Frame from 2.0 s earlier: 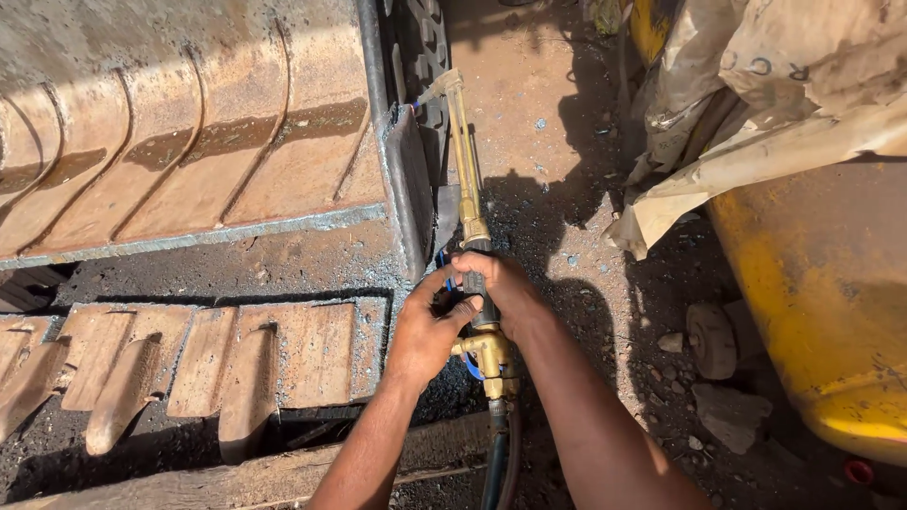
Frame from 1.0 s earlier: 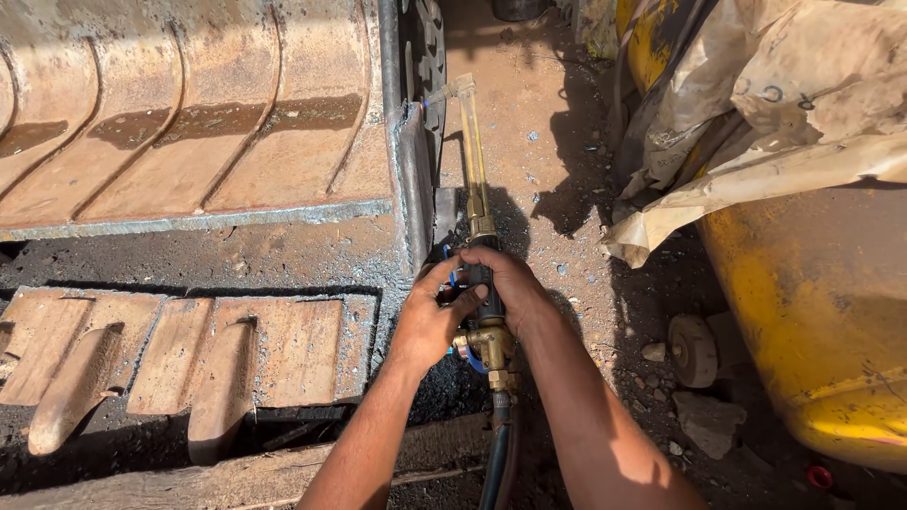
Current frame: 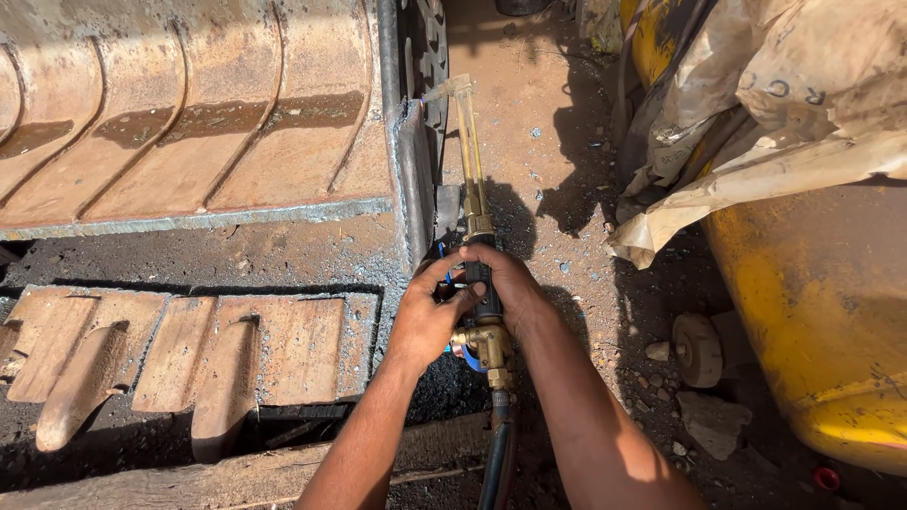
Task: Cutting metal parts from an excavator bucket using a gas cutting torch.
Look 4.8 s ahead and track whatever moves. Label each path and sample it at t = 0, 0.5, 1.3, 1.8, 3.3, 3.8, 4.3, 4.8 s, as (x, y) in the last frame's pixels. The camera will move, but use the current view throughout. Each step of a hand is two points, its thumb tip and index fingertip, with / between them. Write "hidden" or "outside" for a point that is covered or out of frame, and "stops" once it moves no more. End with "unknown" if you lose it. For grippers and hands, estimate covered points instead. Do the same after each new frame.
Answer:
left hand: (483, 290)/(469, 252) (484, 290)/(468, 253) (483, 291)/(471, 256) (483, 291)/(470, 255) (482, 292)/(469, 256) (483, 291)/(470, 255) (485, 290)/(471, 254) (485, 297)/(475, 272)

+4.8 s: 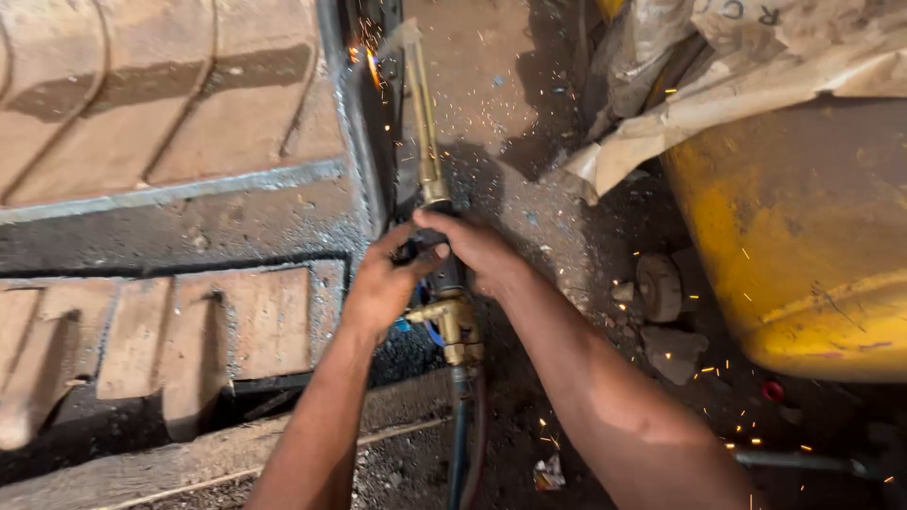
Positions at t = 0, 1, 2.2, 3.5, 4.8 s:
brass gas cutting torch with hoses: (438, 204) (468, 210) (444, 192) (449, 145) (459, 142)
left hand: (448, 256)/(436, 231) (490, 256)/(479, 243) (455, 271)/(459, 241) (450, 195)/(434, 165) (456, 194)/(447, 167)
right hand: (422, 217)/(418, 227) (585, 278)/(579, 265) (437, 199)/(416, 204) (433, 165)/(431, 174) (438, 161)/(434, 173)

